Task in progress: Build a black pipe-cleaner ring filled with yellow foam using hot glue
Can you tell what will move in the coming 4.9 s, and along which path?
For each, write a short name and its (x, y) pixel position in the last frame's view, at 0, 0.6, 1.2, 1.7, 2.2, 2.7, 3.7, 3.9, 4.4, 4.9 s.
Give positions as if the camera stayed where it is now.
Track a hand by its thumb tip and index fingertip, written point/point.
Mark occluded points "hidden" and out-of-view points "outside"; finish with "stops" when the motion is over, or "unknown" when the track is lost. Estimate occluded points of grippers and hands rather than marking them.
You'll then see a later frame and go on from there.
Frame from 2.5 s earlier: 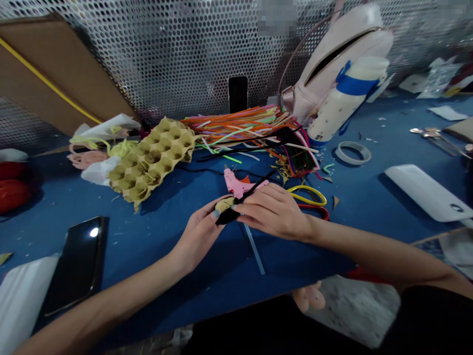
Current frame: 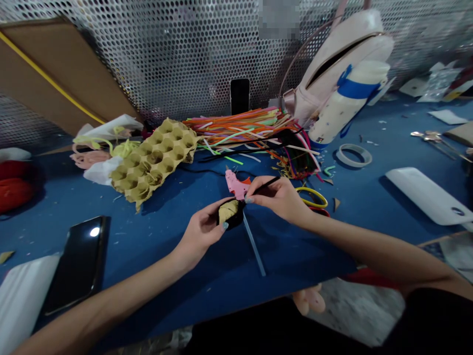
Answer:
yellow egg-carton piece wrapped in black pipe cleaner: (230, 212) (232, 216) (234, 218) (233, 219) (235, 216) (236, 224) (240, 236) (240, 236) (233, 225) (230, 221)
left hand: (232, 222)/(233, 199) (234, 230)/(237, 202) (233, 233)/(237, 203) (233, 233)/(237, 203) (231, 230)/(235, 202) (239, 249)/(236, 202) (245, 260)/(249, 214) (245, 259)/(250, 218) (239, 251)/(239, 205) (227, 249)/(236, 205)
right hand: (243, 200)/(247, 199) (243, 203)/(247, 202) (242, 205)/(246, 202) (242, 203)/(245, 201) (242, 203)/(245, 197) (242, 205)/(244, 199) (241, 215)/(244, 213) (240, 210)/(243, 210) (246, 198)/(245, 200) (243, 230)/(237, 216)

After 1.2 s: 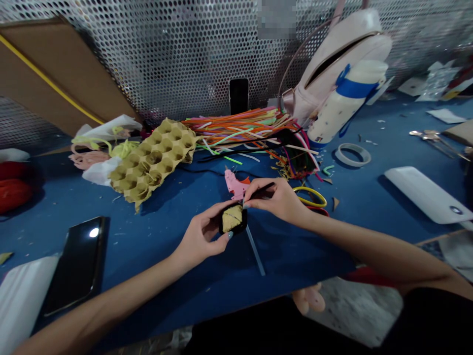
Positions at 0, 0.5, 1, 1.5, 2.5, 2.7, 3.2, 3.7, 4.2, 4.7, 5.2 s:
yellow egg-carton piece wrapped in black pipe cleaner: (233, 218) (233, 218) (234, 216) (235, 223) (239, 236) (239, 236) (232, 225) stops
left hand: (232, 233)/(236, 203) (232, 233)/(236, 203) (231, 230)/(234, 202) (238, 249)/(235, 202) (244, 260)/(248, 214) (244, 259)/(249, 217) (238, 251)/(238, 205) (226, 249)/(235, 205) (227, 248)/(236, 207) stops
right hand: (241, 205)/(245, 202) (241, 203)/(244, 201) (241, 203)/(244, 197) (241, 205)/(243, 199) (240, 214)/(243, 212) (239, 210)/(242, 210) (245, 198)/(244, 200) (242, 230)/(236, 216) stops

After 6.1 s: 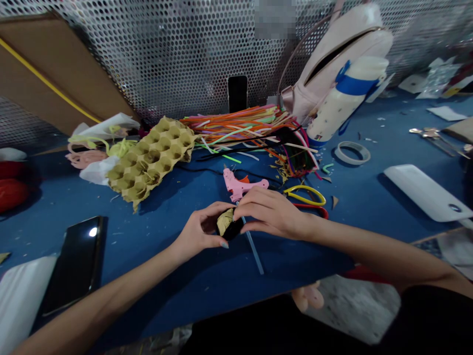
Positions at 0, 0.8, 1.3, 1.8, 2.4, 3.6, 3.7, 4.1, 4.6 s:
yellow egg-carton piece wrapped in black pipe cleaner: (228, 223) (229, 224) (225, 219) (226, 222) (223, 217) stops
left hand: (229, 249)/(237, 209) (230, 249)/(236, 208) (231, 244)/(230, 202) (233, 248)/(231, 204) (232, 232)/(226, 199) stops
right hand: (240, 232)/(234, 218) (240, 232)/(234, 218) (244, 220)/(238, 211) (240, 228)/(236, 214) (240, 216)/(236, 207) (243, 209)/(238, 205) stops

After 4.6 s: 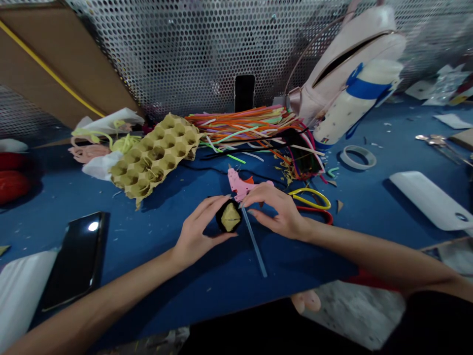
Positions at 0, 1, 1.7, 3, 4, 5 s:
yellow egg-carton piece wrapped in black pipe cleaner: (230, 216) (223, 210) (222, 208) (232, 221) (225, 212) (229, 216)
left hand: (236, 232)/(231, 198) (232, 230)/(223, 192) (231, 224)/(222, 189) (237, 236)/(228, 192) (233, 231)/(217, 187) (235, 239)/(222, 190)

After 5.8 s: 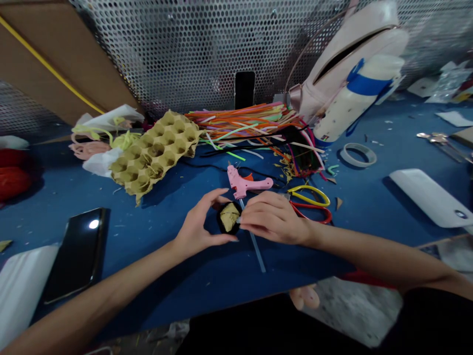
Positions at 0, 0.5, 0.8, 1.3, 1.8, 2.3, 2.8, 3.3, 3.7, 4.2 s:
yellow egg-carton piece wrapped in black pipe cleaner: (229, 217) (228, 216) (228, 215) (228, 215) (228, 213) (227, 210) (236, 225) (244, 226) (240, 221) (239, 219)
left hand: (239, 241)/(228, 190) (237, 236)/(227, 190) (237, 235)/(227, 191) (237, 236)/(228, 191) (236, 233)/(227, 192) (235, 228)/(226, 193) (234, 230)/(241, 224) (237, 244)/(243, 242) (237, 235)/(239, 208) (224, 214)/(236, 209)
right hand: (242, 226)/(239, 221) (244, 222)/(239, 218) (245, 219)/(240, 216) (244, 217)/(241, 214) (246, 213)/(242, 210) (250, 208)/(241, 203) (240, 237)/(229, 211) (243, 258)/(233, 220) (237, 242)/(234, 208) (237, 232)/(235, 205)

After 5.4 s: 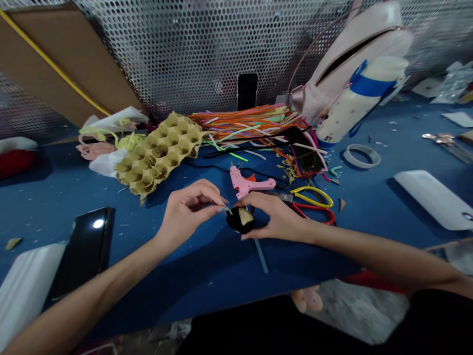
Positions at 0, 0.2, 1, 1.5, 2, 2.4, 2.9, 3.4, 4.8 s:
yellow egg-carton piece wrapped in black pipe cleaner: (242, 218) (242, 215) (242, 212) (246, 214) (245, 214) (245, 210) (241, 211) (240, 210) (229, 210)
left hand: (227, 208)/(222, 206) (220, 199)/(215, 198) (224, 224)/(223, 215) (221, 209)/(235, 197) (220, 210)/(238, 198) (222, 210)/(239, 193) (243, 231)/(216, 175) (243, 224)/(231, 184) (229, 217)/(232, 180)
right hand: (240, 240)/(236, 210) (241, 236)/(237, 210) (242, 227)/(237, 206) (255, 215)/(240, 217) (250, 223)/(239, 212) (245, 227)/(241, 207) (242, 227)/(236, 203) (240, 228)/(235, 204) (243, 235)/(234, 228)

